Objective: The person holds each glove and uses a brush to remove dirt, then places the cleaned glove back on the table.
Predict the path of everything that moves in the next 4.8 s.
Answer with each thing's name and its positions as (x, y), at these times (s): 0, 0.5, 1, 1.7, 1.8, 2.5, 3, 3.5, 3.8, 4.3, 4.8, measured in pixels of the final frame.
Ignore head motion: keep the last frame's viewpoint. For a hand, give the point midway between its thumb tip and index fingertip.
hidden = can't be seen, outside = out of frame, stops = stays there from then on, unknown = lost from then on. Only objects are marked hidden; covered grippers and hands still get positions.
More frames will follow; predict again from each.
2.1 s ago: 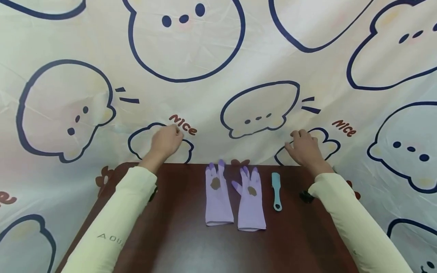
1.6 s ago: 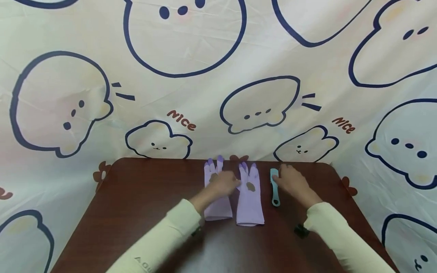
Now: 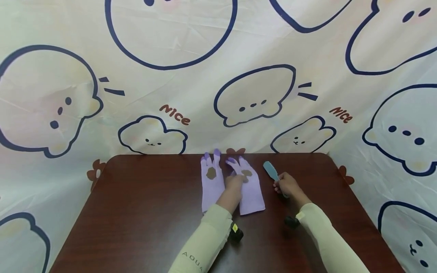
purple rubber glove: (250, 186) (250, 171) (243, 179) (241, 181) (241, 181) (242, 181) (242, 179) (246, 178) stops
light blue scrub brush: (275, 177) (276, 163) (255, 167) (251, 172) (252, 171) (253, 171) (259, 166) (259, 166) (264, 162) (259, 165) (259, 163)
left hand: (238, 176) (242, 164) (239, 166) (230, 170) (229, 170) (231, 172) (232, 171) (236, 170) stops
right hand: (273, 181) (271, 166) (253, 171) (250, 176) (250, 176) (252, 176) (257, 172) stops

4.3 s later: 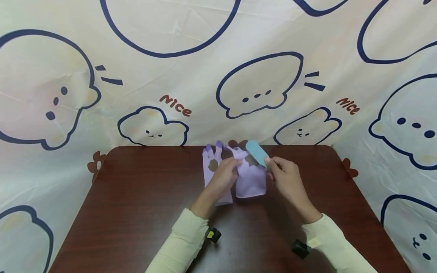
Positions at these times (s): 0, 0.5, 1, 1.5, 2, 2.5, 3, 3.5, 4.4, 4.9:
light blue scrub brush: (263, 159) (263, 157) (262, 157) (261, 158) (268, 154) (261, 157) (267, 153) (262, 156) (265, 155) (274, 152)
right hand: (263, 165) (262, 164) (261, 164) (261, 165) (267, 161) (261, 164) (265, 160) (263, 163) (265, 162) (272, 159)

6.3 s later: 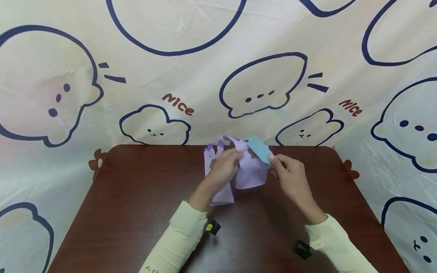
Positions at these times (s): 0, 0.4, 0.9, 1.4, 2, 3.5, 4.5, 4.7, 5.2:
light blue scrub brush: (266, 155) (283, 151) (270, 156) (277, 154) (272, 156) (274, 154) (287, 152) (279, 153) (291, 149)
right hand: (267, 163) (280, 158) (271, 164) (275, 161) (272, 161) (273, 161) (284, 158) (277, 160) (289, 156)

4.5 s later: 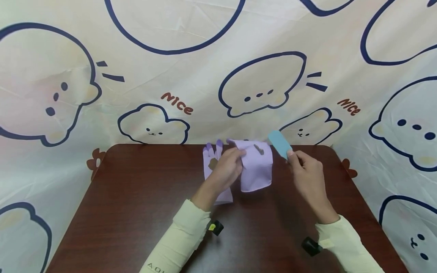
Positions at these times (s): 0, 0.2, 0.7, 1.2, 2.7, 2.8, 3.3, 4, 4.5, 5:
purple rubber glove: (256, 161) (257, 162) (252, 159) (254, 161) (245, 151) (247, 151) (252, 152) (247, 151) (247, 150) (246, 165)
light blue scrub brush: (286, 151) (279, 152) (290, 148) (277, 153) (282, 145) (278, 145) (270, 142) (282, 145) (261, 154) (251, 154)
left hand: (244, 151) (245, 153) (241, 150) (243, 154) (233, 143) (235, 143) (241, 141) (233, 140) (238, 138) (237, 154)
right hand: (283, 157) (277, 159) (288, 155) (278, 159) (278, 151) (275, 152) (270, 150) (278, 157) (247, 164) (245, 158)

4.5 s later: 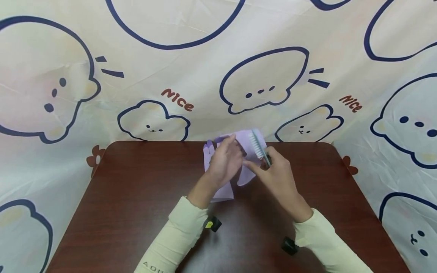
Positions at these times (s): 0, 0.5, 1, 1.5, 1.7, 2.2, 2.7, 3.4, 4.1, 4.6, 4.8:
purple rubber glove: (249, 147) (247, 162) (252, 172) (254, 174) (254, 170) (245, 159) (244, 159) (241, 160) (241, 157) stops
light blue scrub brush: (263, 152) (253, 151) (265, 148) (266, 153) (267, 153) (271, 145) (275, 142) (278, 141) (255, 149) (253, 148) (256, 145)
left hand: (240, 135) (238, 152) (241, 161) (237, 150) (237, 147) (240, 152) (237, 151) (232, 146) (229, 139) stops
right hand: (248, 161) (246, 155) (253, 153) (256, 159) (257, 160) (254, 148) (260, 148) (267, 146) (250, 155) (250, 155) (254, 153)

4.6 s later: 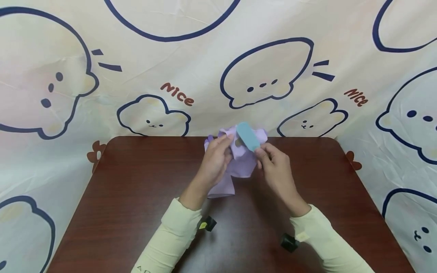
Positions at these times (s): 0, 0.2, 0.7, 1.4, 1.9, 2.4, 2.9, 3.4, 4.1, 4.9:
light blue scrub brush: (254, 144) (257, 142) (255, 144) (265, 139) (256, 142) (264, 139) (256, 145) (265, 139) (260, 139) (261, 139)
right hand: (251, 152) (256, 149) (255, 151) (262, 145) (254, 149) (262, 145) (255, 152) (262, 147) stops

